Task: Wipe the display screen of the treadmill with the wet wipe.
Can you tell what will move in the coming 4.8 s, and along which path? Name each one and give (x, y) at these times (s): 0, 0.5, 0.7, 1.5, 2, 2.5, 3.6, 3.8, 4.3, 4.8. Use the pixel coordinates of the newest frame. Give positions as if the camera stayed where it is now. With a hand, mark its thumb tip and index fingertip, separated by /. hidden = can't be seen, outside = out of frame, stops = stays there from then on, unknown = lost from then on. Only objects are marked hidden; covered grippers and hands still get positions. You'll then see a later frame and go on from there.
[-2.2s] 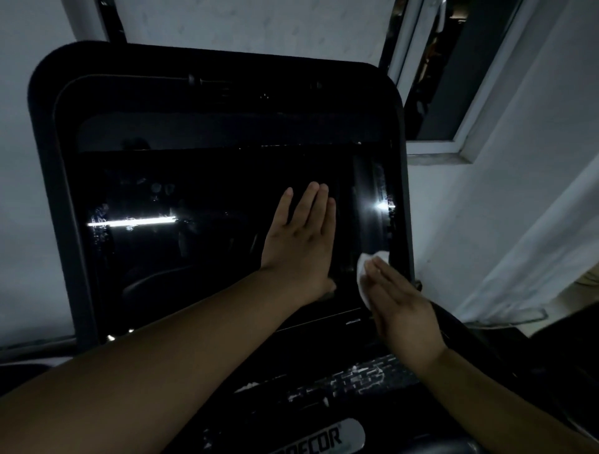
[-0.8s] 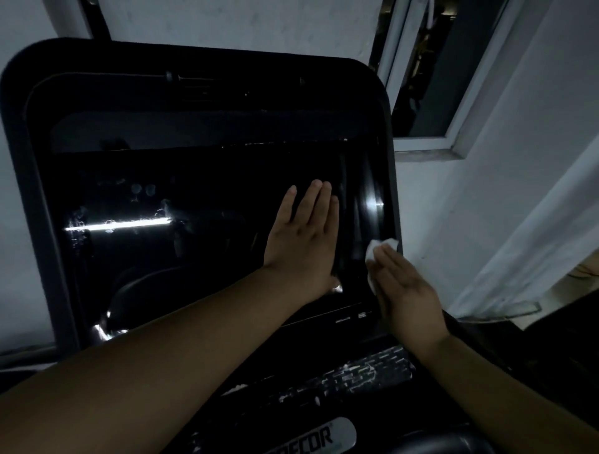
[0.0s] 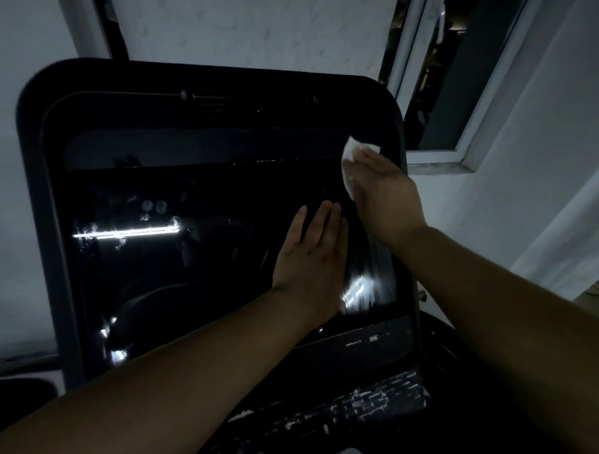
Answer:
white wet wipe: (356, 159) (372, 155) (347, 159) (385, 264) (384, 284) (392, 294) (356, 248) (374, 205) (375, 170) (327, 207)
left hand: (346, 289)/(341, 209) (346, 294)/(339, 210) (346, 291)/(340, 208) (347, 298)/(340, 209) (328, 304)/(324, 212) (324, 305)/(320, 213) (327, 301)/(317, 212) (323, 302)/(317, 212) (327, 299)/(316, 208) (275, 299)/(249, 203)
right hand: (361, 183)/(352, 163) (375, 176)/(370, 163) (349, 190)/(342, 171) (386, 297)/(378, 269) (382, 320)/(379, 290) (391, 326)/(389, 299) (358, 278)/(351, 253) (376, 237)/(368, 211) (371, 201)/(365, 177) (333, 234)/(323, 213)

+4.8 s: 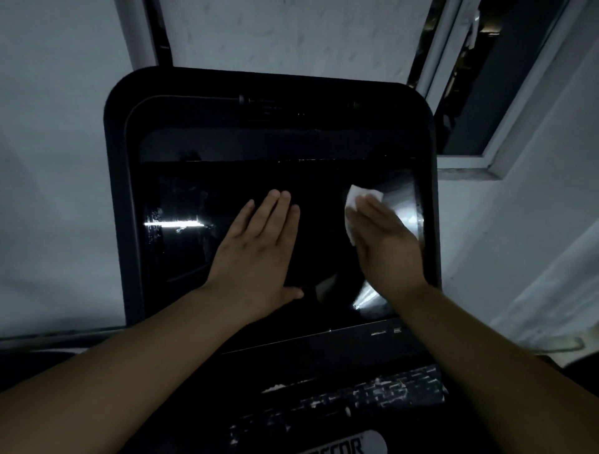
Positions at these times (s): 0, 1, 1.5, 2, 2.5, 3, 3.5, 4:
white wet wipe: (360, 204) (338, 248) (303, 256) (308, 218) (156, 201) (150, 240) (145, 190) (184, 327)
left hand: (311, 285)/(293, 196) (322, 243)/(322, 241) (297, 243)/(296, 237) (228, 282)/(232, 236) (145, 302)/(127, 204) (149, 314)/(128, 204) (154, 311)/(123, 197) (177, 323)/(153, 209)
right hand: (365, 230)/(355, 210) (351, 246)/(320, 235) (308, 244)/(300, 241) (311, 220)/(313, 206) (157, 213)/(151, 199) (161, 258)/(146, 243) (154, 199)/(148, 196) (193, 338)/(182, 326)

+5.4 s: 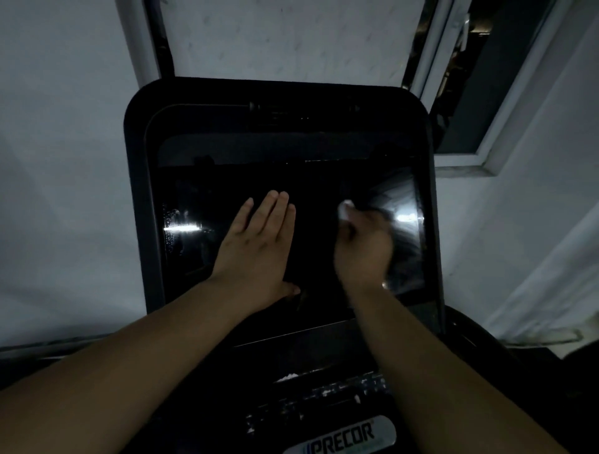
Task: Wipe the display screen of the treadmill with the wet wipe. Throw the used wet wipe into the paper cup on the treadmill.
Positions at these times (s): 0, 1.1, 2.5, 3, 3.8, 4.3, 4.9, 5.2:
white wet wipe: (345, 209) (387, 168) (328, 218) (387, 247) outside hidden hidden hidden
left hand: (304, 282)/(288, 198) (308, 276)/(289, 195) (293, 285)/(257, 169) (335, 317)/(281, 152) unknown
right hand: (348, 219)/(343, 211) (393, 174)/(389, 166) (350, 222)/(339, 217) (407, 256)/(401, 253) outside unknown

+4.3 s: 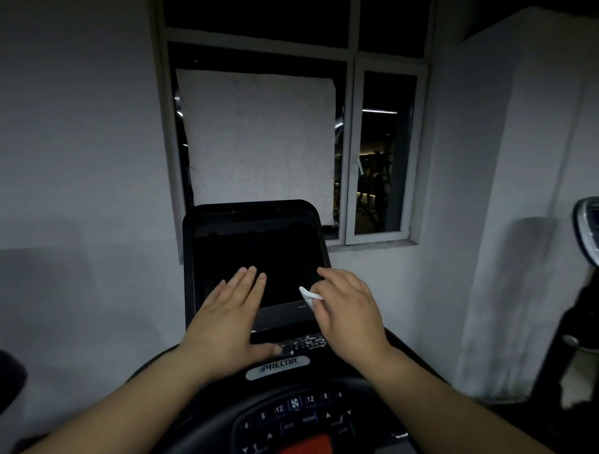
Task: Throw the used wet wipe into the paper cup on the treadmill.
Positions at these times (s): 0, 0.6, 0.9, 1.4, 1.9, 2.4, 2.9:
white wet wipe: (310, 297) (372, 337) (476, 424) outside outside outside outside
left hand: (286, 342)/(262, 264) (346, 410)/(304, 292) outside/(392, 362) outside outside outside outside
right hand: (315, 302)/(316, 297) (381, 347)/(382, 340) (491, 436)/(493, 429) outside outside outside outside

